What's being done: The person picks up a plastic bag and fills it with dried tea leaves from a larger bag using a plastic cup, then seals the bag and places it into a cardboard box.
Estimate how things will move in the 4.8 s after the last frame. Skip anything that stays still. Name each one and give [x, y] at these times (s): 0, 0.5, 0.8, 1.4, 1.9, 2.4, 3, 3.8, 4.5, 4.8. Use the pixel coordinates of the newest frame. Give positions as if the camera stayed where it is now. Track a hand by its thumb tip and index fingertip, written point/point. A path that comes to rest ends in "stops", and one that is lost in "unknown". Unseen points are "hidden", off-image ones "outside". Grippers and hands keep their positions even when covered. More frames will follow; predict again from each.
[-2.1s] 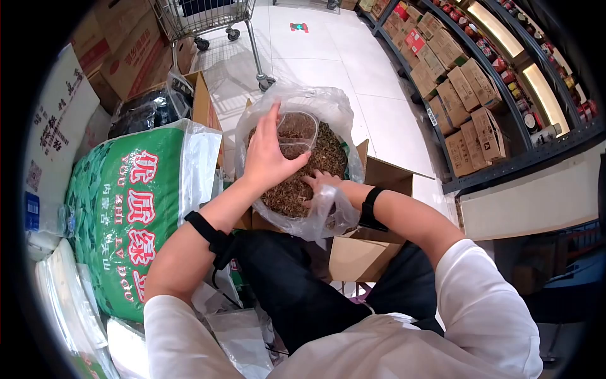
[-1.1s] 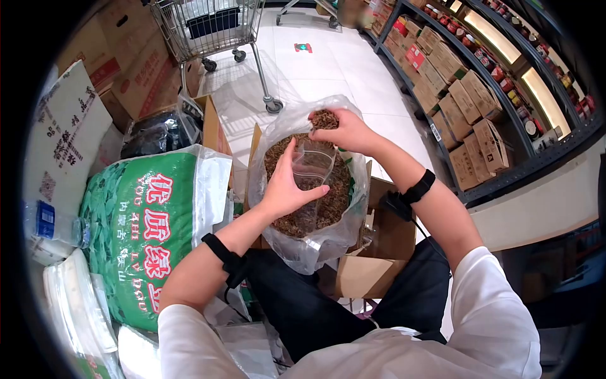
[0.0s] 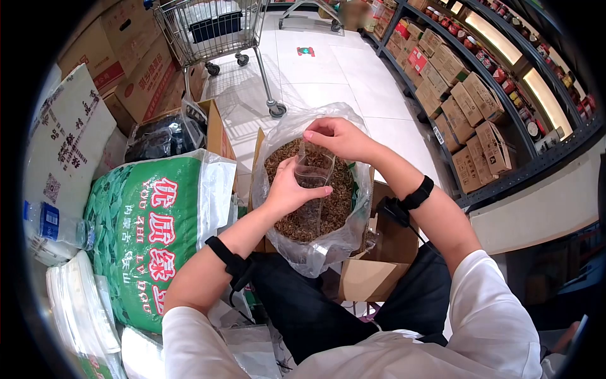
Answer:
small clear zip bag for tea: [312, 180] [313, 179] [319, 185] [314, 177] [326, 182] [307, 176] [300, 168] [306, 171] [312, 173] [314, 172]
left hand: [329, 190]/[298, 152] [331, 197]/[308, 160] [321, 225]/[296, 189] [323, 201]/[287, 143] [321, 207]/[294, 156] [313, 186]/[298, 153] [302, 172]/[283, 145] [312, 184]/[291, 153] [318, 187]/[301, 158] [319, 188]/[304, 161]
right hand: [306, 135]/[304, 134] [322, 149]/[319, 142] [328, 148]/[326, 146] [317, 150]/[316, 145] [334, 154]/[330, 153] [330, 135]/[327, 147] [319, 245]/[318, 213] [328, 247]/[321, 222] [323, 240]/[316, 216] [331, 214]/[327, 198]

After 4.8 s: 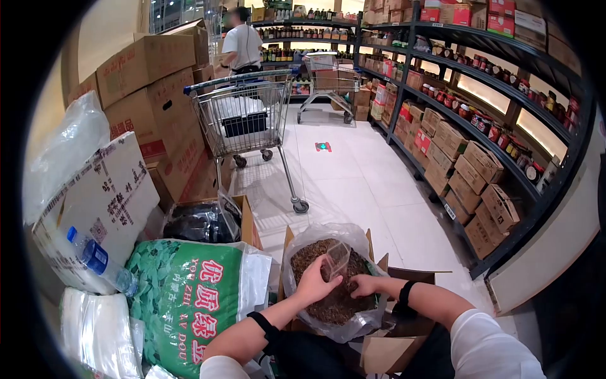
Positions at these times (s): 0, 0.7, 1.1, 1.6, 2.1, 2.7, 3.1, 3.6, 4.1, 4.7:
handful of dried tea leaves: [352, 286] [363, 227] [345, 218] [342, 221] [344, 229] [346, 230] hidden hidden hidden hidden
right hand: [352, 298]/[348, 284] [354, 232]/[353, 224] [335, 226]/[336, 217] [331, 228]/[331, 220] [330, 233]/[331, 229] [334, 229]/[334, 233] [341, 227]/[340, 231] [340, 226]/[335, 231] [336, 249]/[339, 249] [327, 285]/[333, 264]

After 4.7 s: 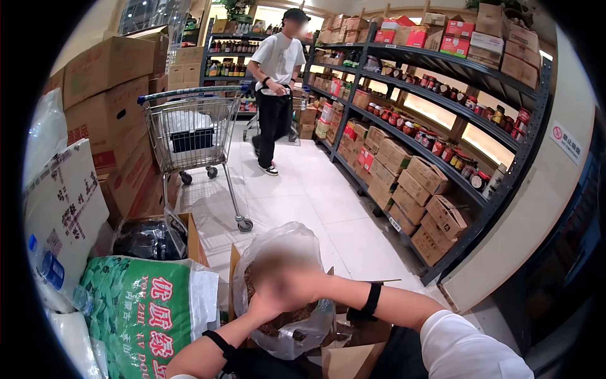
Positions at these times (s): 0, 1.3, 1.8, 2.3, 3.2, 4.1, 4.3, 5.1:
small clear zip bag for tea: hidden [286, 287] [286, 293] [284, 283] [334, 280] [410, 318] [394, 322] [348, 324]
left hand: [294, 300]/[277, 274] [294, 302]/[281, 270] [294, 298]/[283, 275] [285, 291]/[276, 270] [306, 268]/[305, 261] [408, 300]/[403, 297] [392, 306]/[386, 304] [330, 316]/[330, 310]
right hand: [276, 299]/[280, 280] [279, 307]/[297, 298] [291, 287]/[293, 284] [295, 268]/[292, 244] [350, 260]/[351, 254] [417, 303]/[416, 296] [404, 310]/[403, 306] [375, 322]/[376, 319]

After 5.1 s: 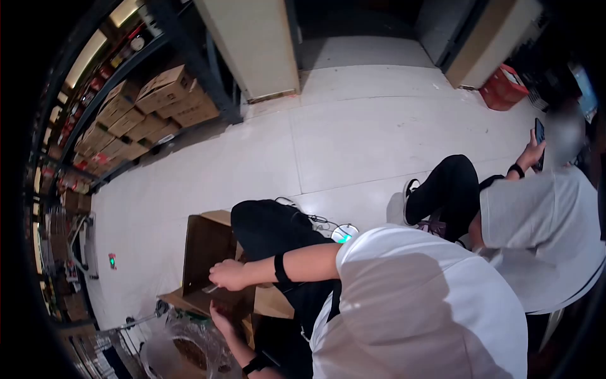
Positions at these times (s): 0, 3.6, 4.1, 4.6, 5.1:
small clear zip bag for tea: [225, 299] [231, 291] [224, 291] [231, 278] [239, 266]
left hand: [219, 305]/[215, 297] [218, 304]/[214, 304] [204, 298]/[204, 299] unknown
right hand: [224, 285]/[221, 281] [253, 264]/[258, 263] [244, 265]/[252, 264] unknown

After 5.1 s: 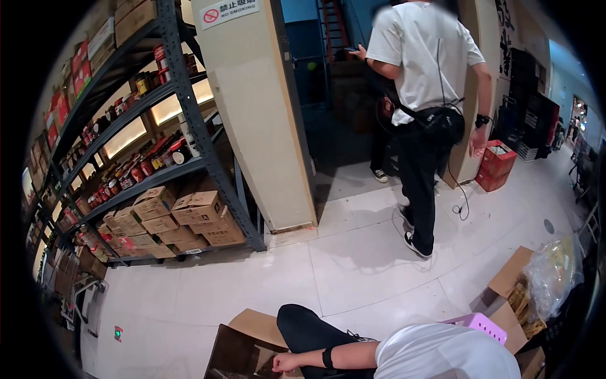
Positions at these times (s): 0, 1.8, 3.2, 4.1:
small clear zip bag for tea: [263, 370] outside [266, 370] [264, 367]
left hand: outside/[222, 378] outside [247, 376]/[247, 376] outside/[234, 378]
right hand: [269, 368]/[278, 369] [259, 375]/[255, 372] [266, 349]/[265, 350] [260, 354]/[261, 355]

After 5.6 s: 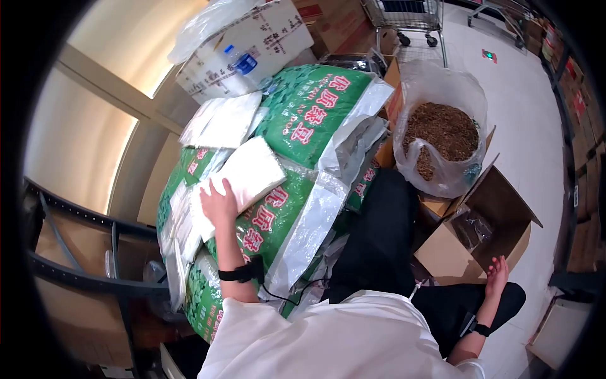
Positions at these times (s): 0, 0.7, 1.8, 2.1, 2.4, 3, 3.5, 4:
empty clear zip bag: [242, 178] [169, 149] [433, 210] [431, 187] [432, 188] [428, 205] [422, 214] [427, 215]
left hand: [226, 180]/[207, 179] [184, 176]/[161, 165] [439, 208]/[443, 204] [430, 190]/[433, 188] [432, 187]/[436, 187] [424, 208]/[440, 203] [420, 214]/[425, 211] [425, 209]/[428, 206]
right hand: [503, 254]/[500, 253] [499, 253]/[497, 251] [452, 195]/[441, 215] [445, 179]/[435, 193] [447, 184]/[438, 192] [429, 203]/[433, 212] [418, 215]/[423, 226] [429, 213]/[433, 221]

